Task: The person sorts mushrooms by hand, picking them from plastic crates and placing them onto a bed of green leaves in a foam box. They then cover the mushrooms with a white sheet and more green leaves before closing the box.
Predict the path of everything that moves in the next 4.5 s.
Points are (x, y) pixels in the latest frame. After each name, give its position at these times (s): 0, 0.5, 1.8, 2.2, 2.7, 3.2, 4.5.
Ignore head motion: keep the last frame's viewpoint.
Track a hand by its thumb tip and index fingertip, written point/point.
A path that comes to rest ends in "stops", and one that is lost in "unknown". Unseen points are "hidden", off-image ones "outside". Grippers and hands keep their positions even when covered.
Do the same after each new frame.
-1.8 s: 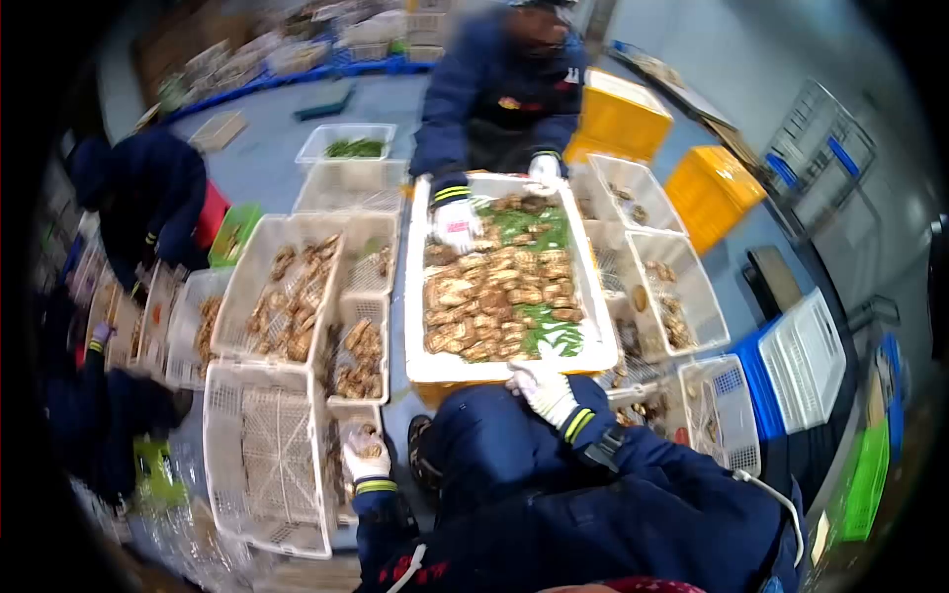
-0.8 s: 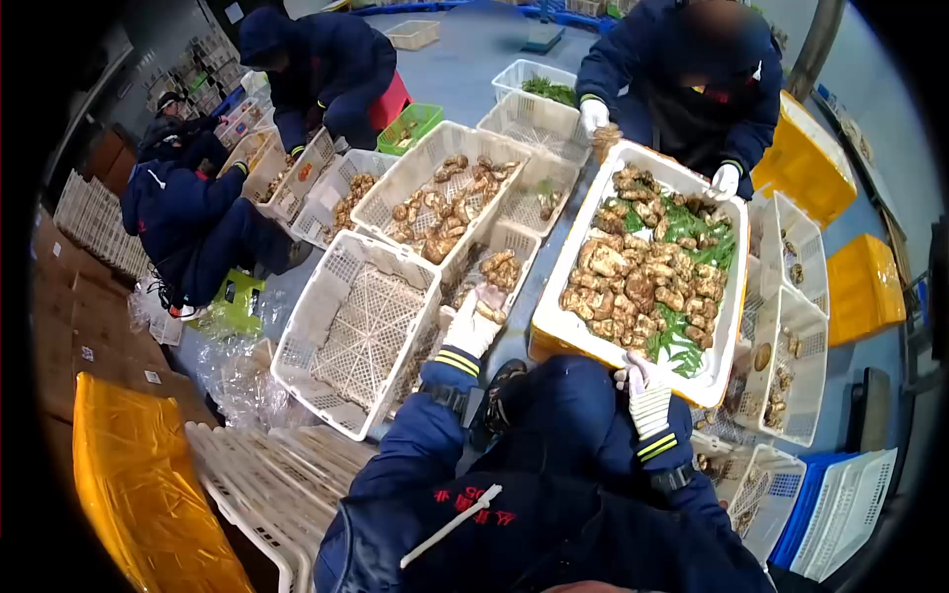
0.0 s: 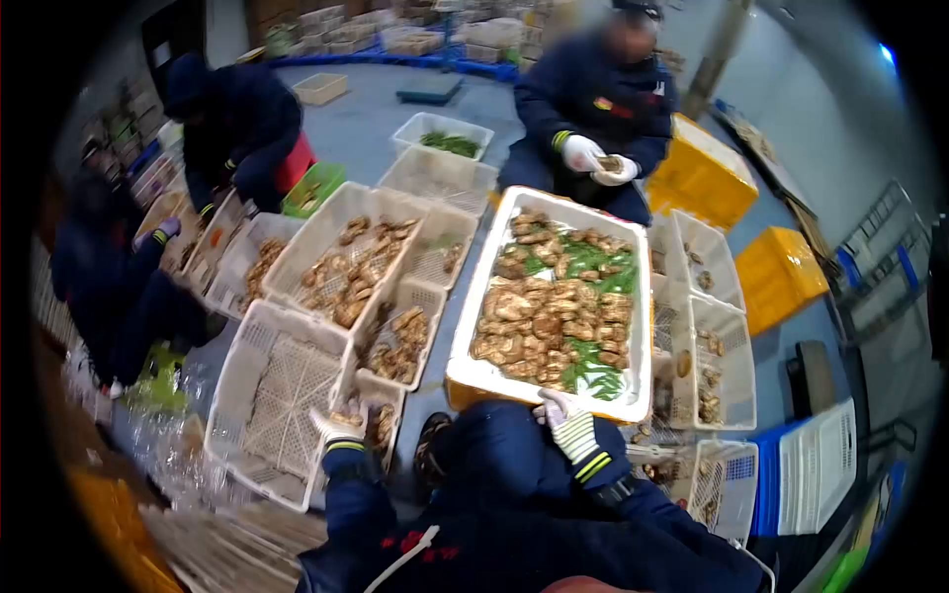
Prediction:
empty white plastic crate: (280, 402) (270, 408) (245, 398) (247, 386) (289, 393) (304, 379) (297, 393)
left hand: (312, 404)/(340, 391) (303, 413)/(322, 402) (317, 414)/(332, 423) (309, 405)/(332, 420) (314, 414)/(340, 418) (346, 393)/(365, 393) (540, 334)/(540, 328)
right hand: (548, 404)/(542, 394) (540, 409)/(536, 398) (540, 408)/(533, 400) (546, 407)/(537, 398) (547, 409)/(539, 395) (558, 405)/(545, 393) (656, 368)/(661, 367)

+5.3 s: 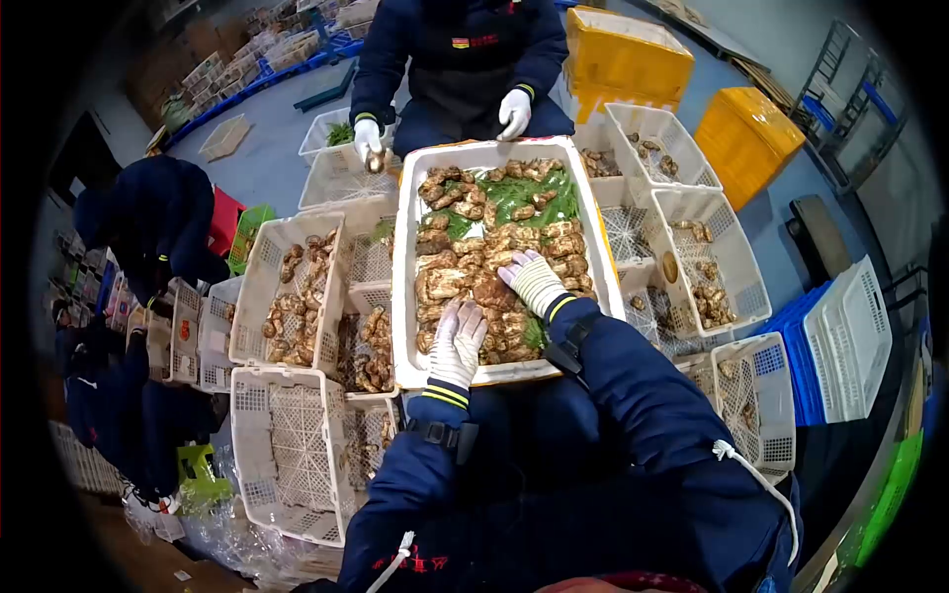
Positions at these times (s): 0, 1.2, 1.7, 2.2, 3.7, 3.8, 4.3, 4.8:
small brown mushroom: (507, 267) (507, 301) hidden hidden hidden hidden hidden hidden
large thick-stemmed mushroom: (442, 283) (442, 283) (445, 279) (449, 275) (505, 296) (505, 298) (491, 303) (485, 312)
left hand: (450, 314)/(457, 300) (484, 312)/(495, 310) (452, 283)/(460, 261) (444, 287)/(465, 258) (452, 284)/(481, 286) (446, 280)/(474, 274) (470, 314)/(481, 309) (456, 314)/(500, 315)
right hand: (513, 278)/(505, 271) (526, 291)/(509, 289) (668, 366)/(660, 368) (657, 394)/(659, 393) (528, 356)/(532, 362) (531, 350)/(531, 368) (511, 360)/(544, 344) (534, 314)/(542, 296)

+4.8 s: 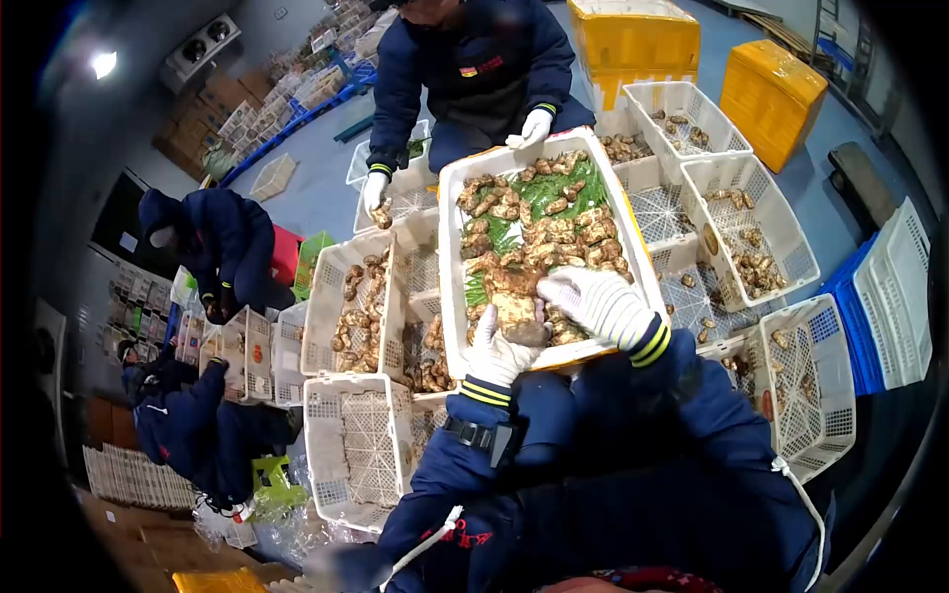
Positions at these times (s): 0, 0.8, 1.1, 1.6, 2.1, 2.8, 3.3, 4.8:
large thick-stemmed mushroom: (516, 301) (525, 310) (530, 313) (549, 300) (536, 308) (537, 307) (602, 285) hidden
left hand: (486, 304)/(529, 302) (497, 310)/(542, 305) (498, 314)/(546, 298) (505, 316)/(561, 317) (529, 315)/(501, 285) (535, 327)/(510, 294) (525, 332)/(504, 299) (488, 320)/(473, 303)
right hand: (544, 294)/(557, 278) (546, 291)/(535, 271) (569, 308)/(540, 265) (593, 288)/(558, 260) (574, 289)/(550, 275) (579, 294)/(553, 273) (617, 272)/(575, 268) (720, 423)/(713, 427)

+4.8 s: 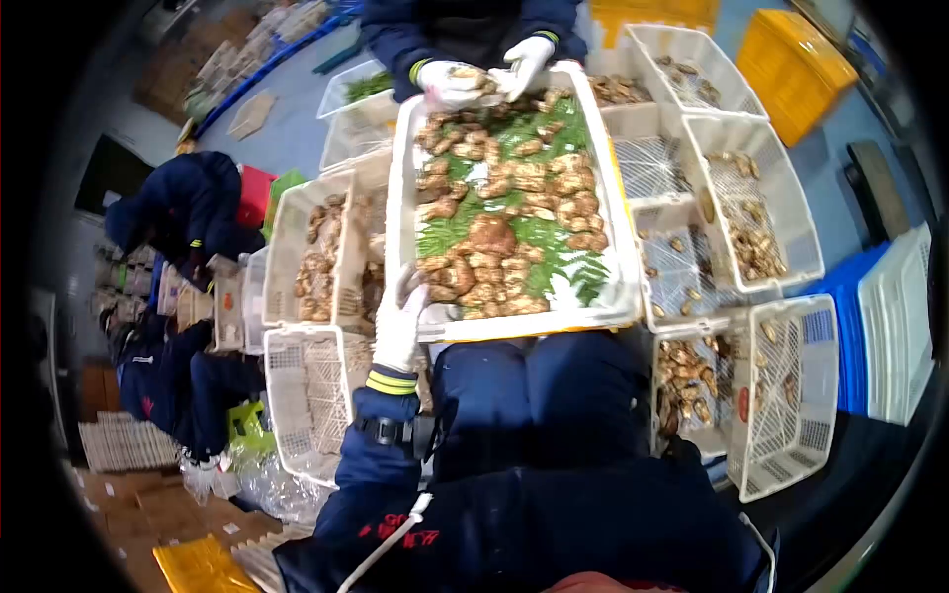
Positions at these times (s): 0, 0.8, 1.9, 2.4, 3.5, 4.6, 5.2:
large brown-capped mushroom: (489, 236) (488, 233) (452, 210) (463, 221) (308, 278) hidden hidden
small brown mushroom: hidden hidden hidden hidden hidden (423, 252) (536, 236)
left hand: (423, 287)/(411, 264) (459, 242)/(458, 223) (419, 236)/(436, 228) (458, 276)/(444, 255) (314, 288)/(309, 301) (381, 280)/(382, 263) (439, 292)/(441, 282)
right hand: (692, 409)/(684, 409) (703, 333)/(710, 319) (634, 279)/(633, 258) (472, 301)/(475, 275) (451, 306)/(457, 298) (418, 263)/(425, 243) (538, 222)/(547, 197)

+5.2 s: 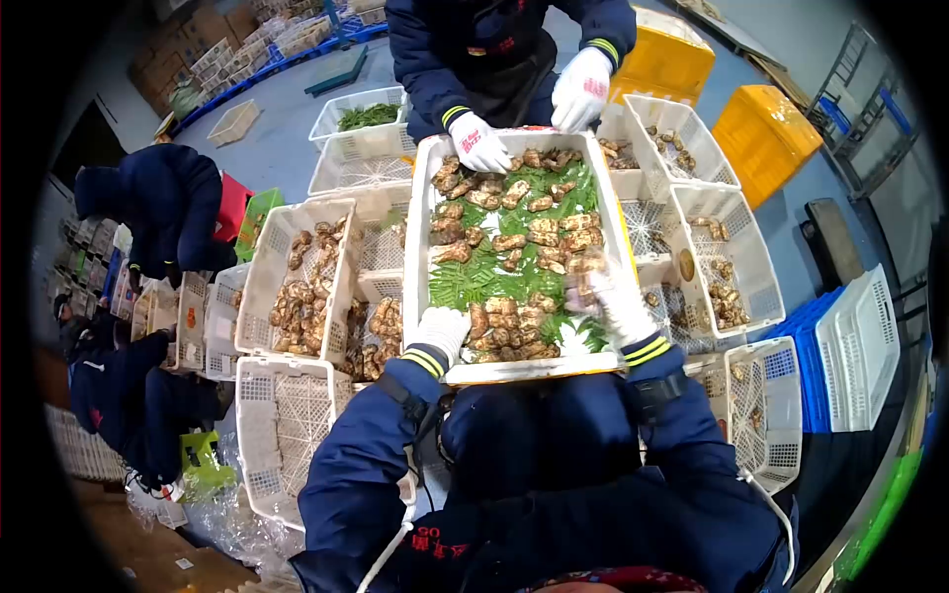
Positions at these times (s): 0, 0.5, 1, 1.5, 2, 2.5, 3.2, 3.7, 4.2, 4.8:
small brown mushroom: (584, 285) (729, 300) hidden hidden hidden hidden hidden hidden hidden hidden
plump brown mushroom: (476, 320) (476, 313) (457, 318) (383, 337) (389, 362) (400, 355) (365, 359) (352, 357) (416, 368) (413, 369)
long pale-stemmed mushroom: (452, 254) (452, 254) (452, 254) (442, 252) (454, 251) (457, 251) (458, 320) (472, 288) (453, 319) (454, 320)
left hand: (457, 334)/(459, 324) (467, 305)/(467, 288) (438, 308)/(449, 294) (357, 326)/(381, 310) (374, 334)/(393, 319) (385, 332)/(399, 310) (347, 344)/(358, 339) (335, 338)/(346, 328) (398, 339)/(427, 307) (405, 343)/(414, 310)
right hand: (595, 273)/(590, 252) (744, 282)/(732, 281) (632, 225)/(629, 212) (442, 255)/(438, 245) (453, 260)/(447, 248) (439, 270)/(448, 251) (450, 331)/(445, 310) (443, 311)/(454, 290) (423, 358)/(424, 301) (438, 333)/(448, 332)

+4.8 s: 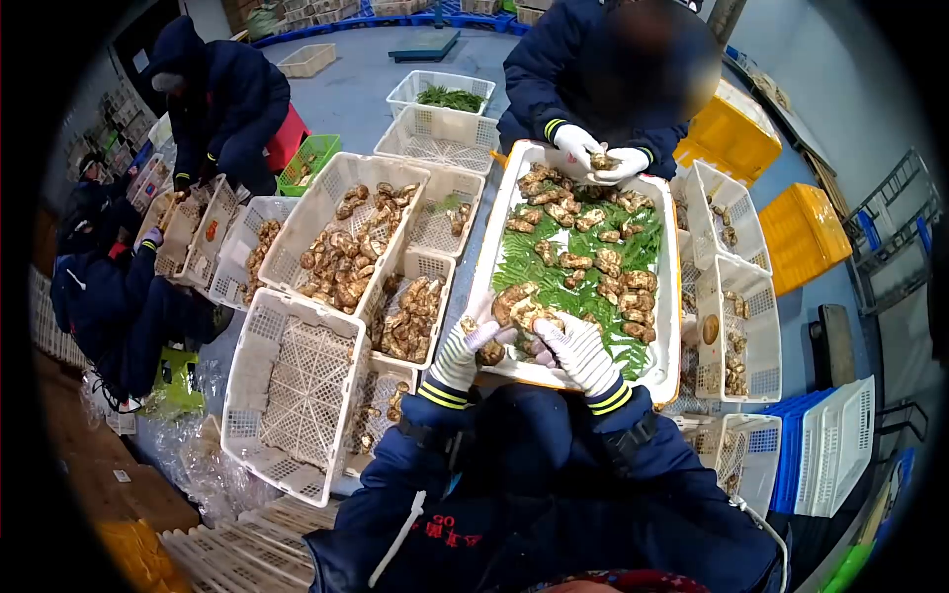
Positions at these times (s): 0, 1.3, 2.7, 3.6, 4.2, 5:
long pale-stemmed mushroom: (531, 316) (447, 324) hidden hidden hidden hidden
mottled brown mushroom: hidden hidden (578, 332) (736, 438) hidden hidden
round-capped mushroom: hidden hidden hidden hidden (570, 304) (591, 318)
left hand: (497, 323)/(503, 295) (427, 287)/(462, 268) (565, 342)/(569, 345) (544, 308)/(548, 303) (562, 312)/(570, 285) (593, 332)/(595, 300)
right hand: (538, 322)/(537, 325) (589, 301)/(533, 302) (595, 323)/(586, 303) (762, 434)/(749, 426) (686, 322)/(674, 312) (606, 329)/(577, 343)

